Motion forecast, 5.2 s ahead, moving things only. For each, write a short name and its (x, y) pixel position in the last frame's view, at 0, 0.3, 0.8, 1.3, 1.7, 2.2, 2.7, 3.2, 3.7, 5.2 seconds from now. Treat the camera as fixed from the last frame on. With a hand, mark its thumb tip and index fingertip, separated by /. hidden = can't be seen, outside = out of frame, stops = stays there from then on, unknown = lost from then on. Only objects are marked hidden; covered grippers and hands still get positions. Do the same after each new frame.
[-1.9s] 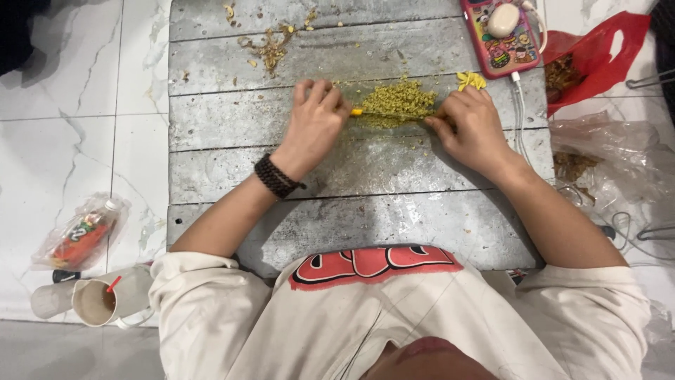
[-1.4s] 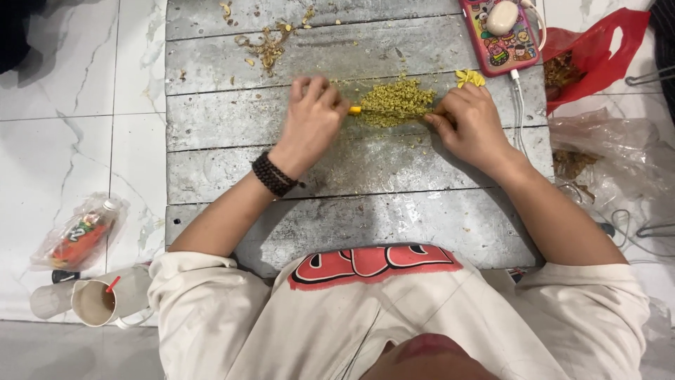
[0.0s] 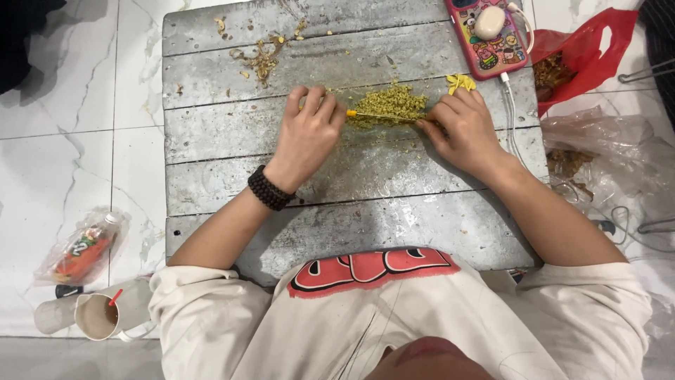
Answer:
left hand: (332, 110)/(336, 109) (332, 117)/(334, 116) (326, 130)/(333, 128) (363, 134)/(375, 110) (369, 115)/(381, 92) (376, 127)/(385, 122) (343, 112)/(344, 113) (335, 131)/(328, 124) (333, 108)/(336, 103) (336, 109)/(340, 112)

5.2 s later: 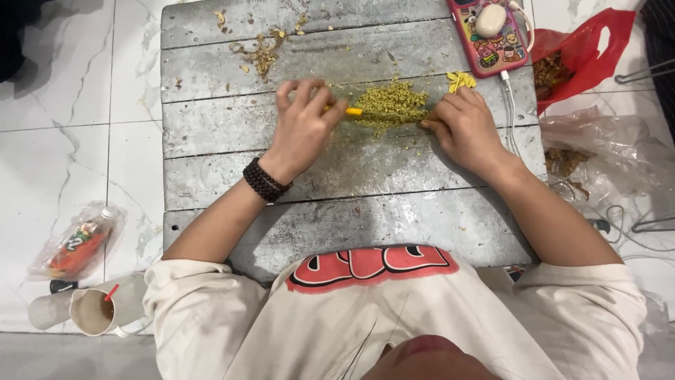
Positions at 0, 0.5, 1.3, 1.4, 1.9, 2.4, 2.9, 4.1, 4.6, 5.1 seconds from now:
left hand: (338, 105)/(342, 108) (337, 110)/(343, 111) (337, 102)/(348, 99) (337, 112)/(343, 111) (335, 110)/(341, 110) (336, 109)/(343, 109) (341, 114)/(344, 111) (338, 118)/(345, 111) (336, 115)/(348, 106) (346, 127)/(355, 119)
right hand: (422, 123)/(436, 122) (423, 123)/(435, 122) (422, 121)/(435, 120) (425, 119)/(432, 117) (429, 119)/(434, 117) (426, 119)/(435, 117) (429, 119)/(439, 116) (430, 120)/(439, 116) (433, 115)/(438, 112) (389, 144)/(379, 123)

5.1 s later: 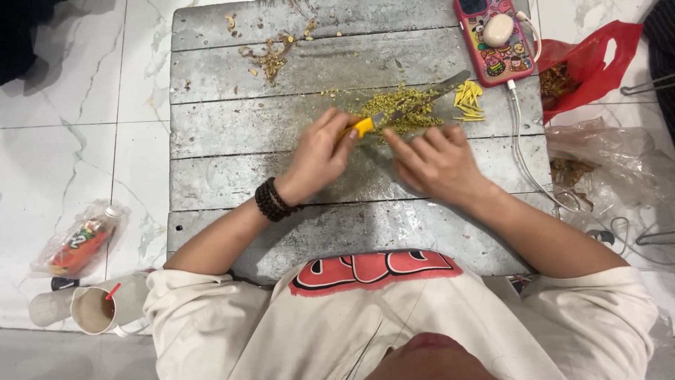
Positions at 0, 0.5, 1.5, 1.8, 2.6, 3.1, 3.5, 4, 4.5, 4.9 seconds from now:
knife with yellow handle: (384, 119) (381, 132) (369, 127) (380, 140) (363, 142) (357, 123) (371, 129) (374, 113) stops
left hand: (353, 131)/(361, 124) (345, 145)/(351, 140) (330, 134)/(344, 120) (343, 145)/(364, 128) (328, 144)/(344, 133) (320, 129)/(338, 115) (342, 132)/(352, 123) (344, 108)/(352, 107) (345, 103)/(353, 100) (350, 113)/(351, 103)
right hand: (395, 150)/(386, 129) (386, 154)/(375, 123) (390, 162)/(385, 121) (381, 169)/(371, 130) (410, 148)/(405, 101) (422, 139)/(411, 119) (426, 125)/(431, 122) (427, 117)/(434, 117) stops

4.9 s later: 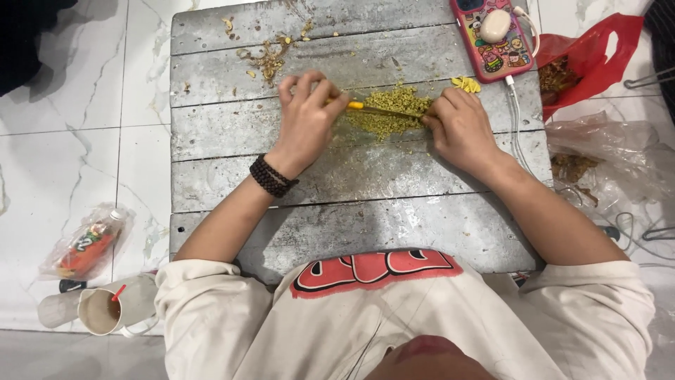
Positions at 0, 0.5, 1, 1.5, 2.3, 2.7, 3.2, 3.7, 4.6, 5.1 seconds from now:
knife with yellow handle: (370, 108) (371, 107) (374, 109) (371, 109) (373, 110) (376, 112) (373, 115) (369, 125) (371, 115) (370, 122)
left hand: (347, 112)/(348, 101) (340, 103)/(348, 102) (342, 103)/(350, 105) (344, 105)/(351, 106) (347, 107)/(351, 109) (347, 106)/(354, 107) (342, 113)/(350, 113) (337, 124)/(342, 122) (342, 112)/(348, 112) (339, 119)/(347, 119)

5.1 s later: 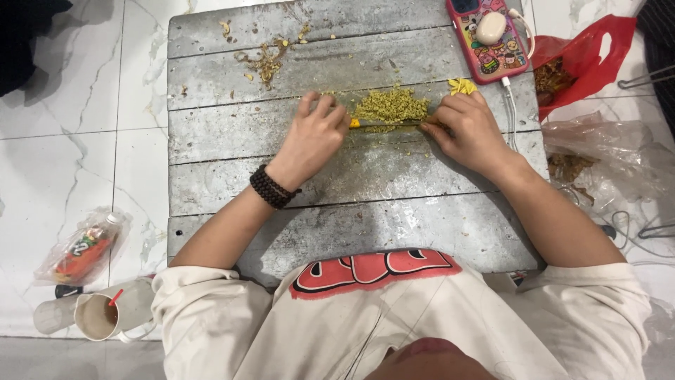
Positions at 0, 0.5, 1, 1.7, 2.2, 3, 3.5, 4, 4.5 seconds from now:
left hand: (336, 121)/(343, 121) (341, 129)/(342, 129) (338, 115)/(341, 115) (343, 115)/(352, 105) (343, 112)/(344, 103) (333, 116)/(340, 115) stops

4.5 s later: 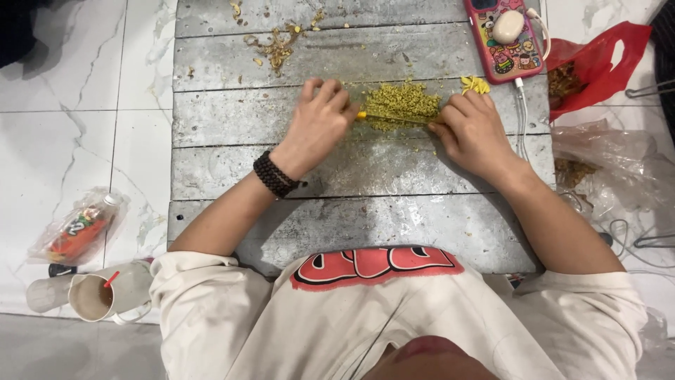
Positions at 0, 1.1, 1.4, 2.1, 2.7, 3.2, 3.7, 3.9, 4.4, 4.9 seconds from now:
knife with yellow handle: (373, 116) (338, 124) (360, 126) (379, 120) (382, 116) (380, 134) (377, 113) (381, 108) (387, 110) (390, 110)
left hand: (345, 110)/(353, 109) (312, 151)/(327, 120) (333, 153)/(352, 124) (352, 135)/(371, 121) (354, 113)/(364, 108) (351, 138)/(357, 134) (353, 111)/(351, 98) (361, 107)/(362, 97) (371, 111)/(370, 98) (371, 104)/(375, 95)
right hand: (430, 126)/(440, 123) (437, 114)/(437, 106) (438, 114)/(436, 109) (442, 110)/(442, 96) (433, 125)/(440, 118) (436, 133)/(444, 128) (434, 123)/(437, 121) (436, 124)/(437, 122) (440, 121)/(439, 120) (441, 122)/(444, 122)

